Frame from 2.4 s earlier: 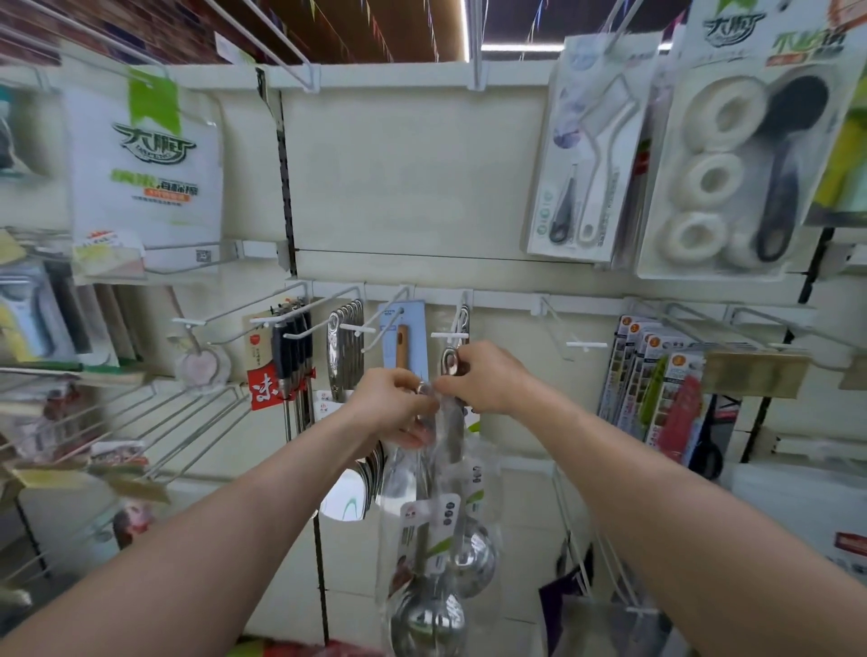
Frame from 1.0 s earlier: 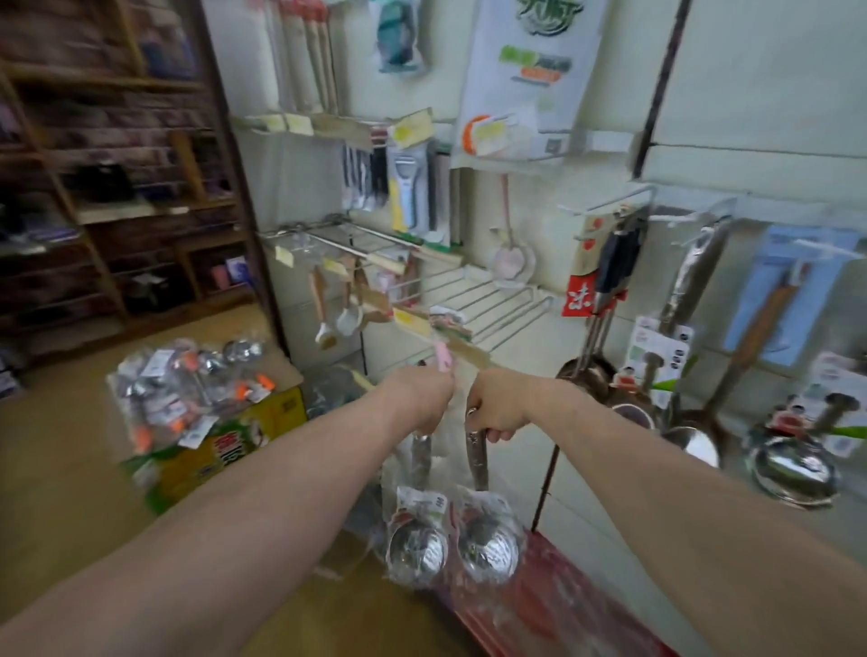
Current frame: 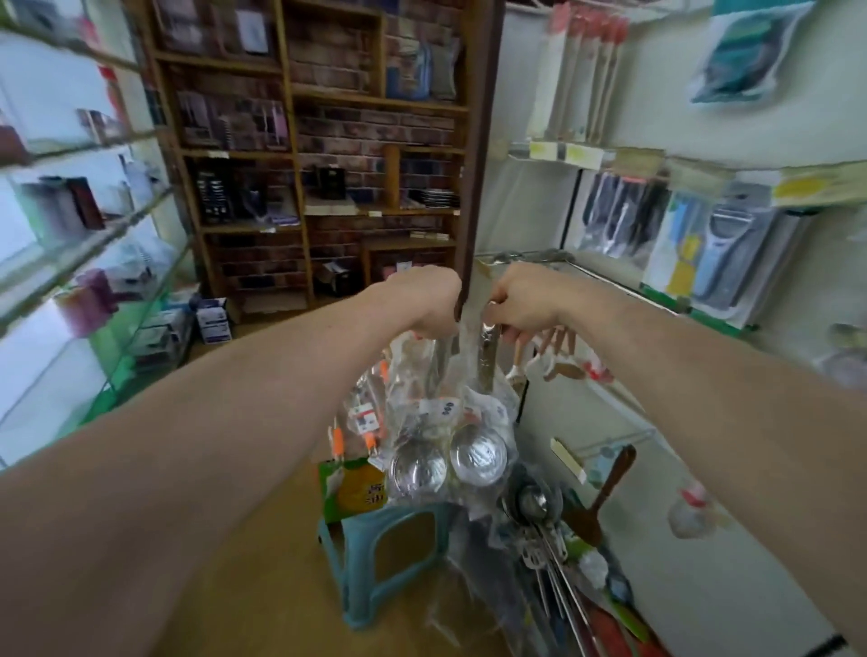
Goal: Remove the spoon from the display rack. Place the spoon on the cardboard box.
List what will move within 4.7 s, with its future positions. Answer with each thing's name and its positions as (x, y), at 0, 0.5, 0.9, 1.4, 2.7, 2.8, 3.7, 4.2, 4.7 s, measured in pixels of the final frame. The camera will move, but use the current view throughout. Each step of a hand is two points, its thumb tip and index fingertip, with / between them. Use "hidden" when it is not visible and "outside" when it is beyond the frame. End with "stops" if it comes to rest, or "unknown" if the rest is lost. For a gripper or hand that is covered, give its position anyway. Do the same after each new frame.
steel ladle in plastic wrap: (425, 417) (397, 332) (396, 285) (405, 341) (405, 376) (406, 375) (416, 372) (416, 372) hidden
steel ladle in plastic wrap: (482, 400) (434, 319) (418, 294) (426, 338) (432, 372) (432, 371) (441, 366) (441, 366) hidden
left hand: (438, 316)/(434, 318) (403, 282)/(411, 283) (395, 311)/(405, 301) (399, 407)/(413, 393) (406, 439)/(413, 428) (406, 435)/(414, 421) (518, 319)/(527, 305) (753, 351)/(760, 325) outside
right hand: (485, 311)/(496, 330) (430, 276)/(438, 289) (431, 316)/(426, 312) (444, 392)/(433, 383) (446, 434)/(437, 435) (450, 430)/(440, 431) (576, 338)/(565, 321) (842, 360)/(830, 344) outside

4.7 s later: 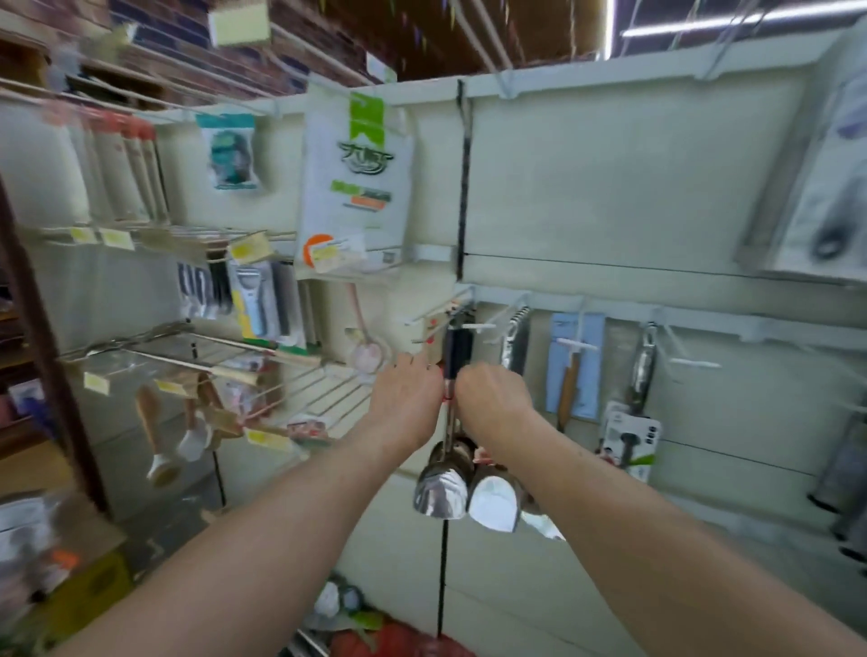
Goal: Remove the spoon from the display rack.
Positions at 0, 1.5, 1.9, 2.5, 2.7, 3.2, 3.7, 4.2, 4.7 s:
steel ladle with label card: (633, 427) (633, 427) (633, 427) (632, 474) (628, 486) (640, 527) (631, 520) (630, 528) (596, 546)
steel ladle in plastic wrap: hidden hidden hidden (615, 469) (610, 480) (631, 530) (631, 531) (678, 509) (653, 510)
left hand: (421, 391)/(429, 373) (632, 399)/(628, 385) (639, 388)/(625, 374) (643, 402)/(634, 401) (648, 412)/(636, 397) (674, 447)/(646, 419) (682, 427)/(651, 414) (681, 419)/(666, 422) (637, 417)/(619, 421)
right hand: (472, 386)/(467, 381) (669, 376)/(671, 368) (625, 357)/(640, 355) (638, 375)/(651, 375) (636, 387)/(651, 386) (635, 406)/(659, 411) (694, 418)/(662, 421) (681, 403)/(673, 406) (655, 412)/(661, 412)

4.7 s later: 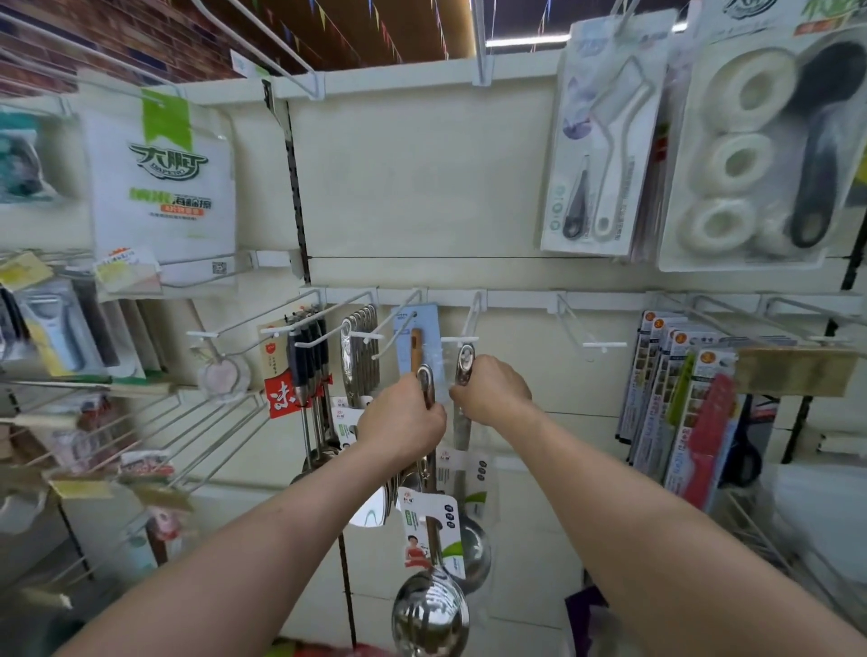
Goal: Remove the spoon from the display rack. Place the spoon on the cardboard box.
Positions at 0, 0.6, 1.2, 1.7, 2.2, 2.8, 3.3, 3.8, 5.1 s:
steel ladle with label card: (431, 522) (394, 558) (234, 611) outside outside outside outside outside outside
steel ladle in plastic wrap: (463, 477) (462, 537) (332, 584) (131, 610) outside outside outside outside outside
left hand: (441, 395)/(428, 401) (423, 458)/(415, 430) (266, 526)/(256, 518) (18, 541)/(11, 535) outside outside outside outside outside
right hand: (461, 388)/(466, 386) (439, 448)/(448, 441) (297, 518)/(307, 519) (48, 536)/(61, 544) outside outside outside outside outside

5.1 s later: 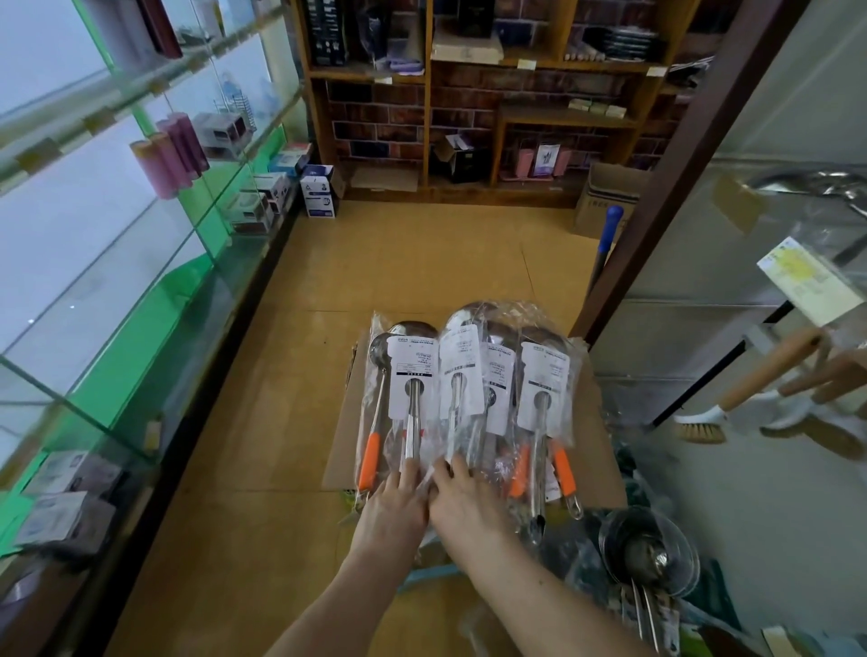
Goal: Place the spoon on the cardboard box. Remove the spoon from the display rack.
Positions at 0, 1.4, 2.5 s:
steel ladle in plastic wrap: (459, 382) (457, 352) (457, 352)
left hand: (407, 508)/(437, 452) (515, 577)/(547, 461) unknown
right hand: (454, 504)/(440, 472) (641, 611)/(628, 492) unknown

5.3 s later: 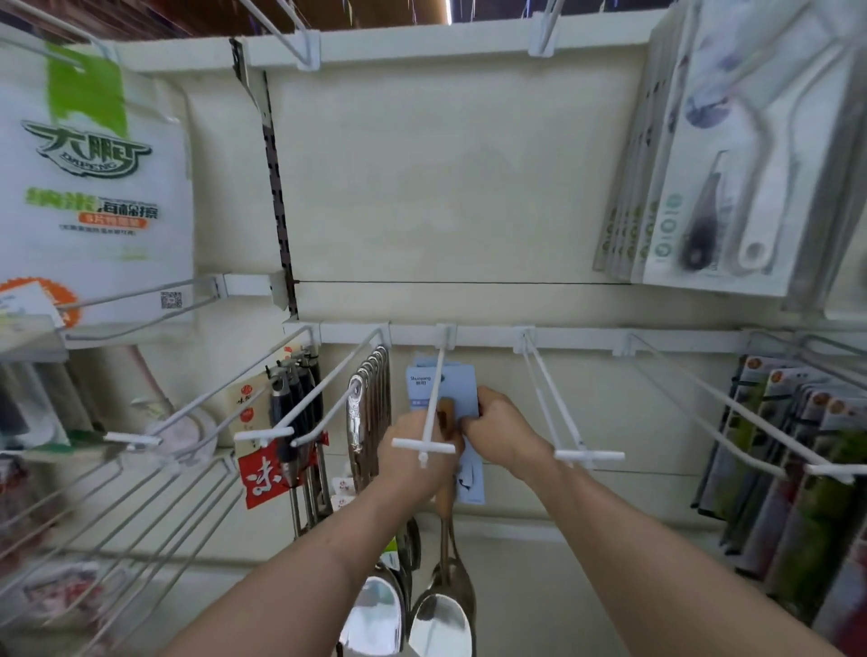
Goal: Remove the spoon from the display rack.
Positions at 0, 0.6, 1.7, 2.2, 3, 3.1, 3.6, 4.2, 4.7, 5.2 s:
wood-handled spatula with blue card: (444, 508) (438, 629) (428, 646) outside outside outside outside outside outside outside
wood-handled spatula with blue card: (457, 512) (448, 615) (444, 623) (437, 646) (436, 602) (438, 611) (444, 610) outside outside outside
left hand: (455, 433)/(450, 453) (446, 503)/(430, 526) (453, 561)/(421, 549) (410, 562)/(409, 560) (327, 591)/(312, 598) (321, 587)/(308, 597) (319, 599)/(310, 621) outside outside outside
right hand: (460, 419)/(450, 408) (462, 500)/(439, 479) (472, 553)/(451, 534) (457, 584)/(449, 565) (438, 630)/(444, 628) (424, 613)/(429, 622) (429, 606)/(425, 615) outside outside outside

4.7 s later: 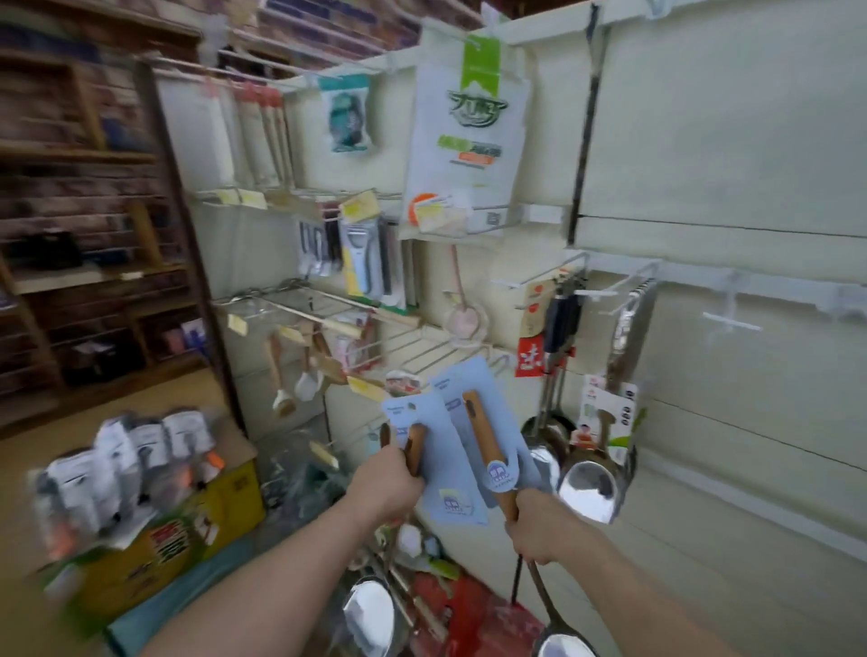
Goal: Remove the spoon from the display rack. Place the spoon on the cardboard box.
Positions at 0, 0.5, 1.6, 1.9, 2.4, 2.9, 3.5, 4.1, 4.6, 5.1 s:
wood-handled spatula with blue card: (397, 522) (195, 505) (38, 459) (73, 456) (102, 471) (100, 478) (96, 492) (94, 490) (81, 458) (56, 439)
wood-handled spatula with blue card: (515, 522) (316, 473) (143, 429) (157, 423) (173, 443) (177, 446) (177, 450) (174, 449) (150, 423) (125, 423)
left hand: (409, 485)/(405, 500) (218, 463)/(213, 487) (37, 414)/(31, 425) (68, 418)/(66, 419) (85, 427)/(64, 406) (94, 446)/(86, 447) (86, 470)/(79, 477) (90, 473)/(84, 484) (93, 436)/(83, 442) (124, 379)/(123, 378)
right hand: (511, 520)/(518, 524) (312, 471)/(320, 478) (131, 416)/(138, 421) (153, 416)/(153, 416) (169, 426)/(167, 432) (170, 436)/(173, 441) (176, 443)/(176, 449) (174, 447)/(175, 452) (153, 415)/(155, 419) (150, 374)/(161, 374)

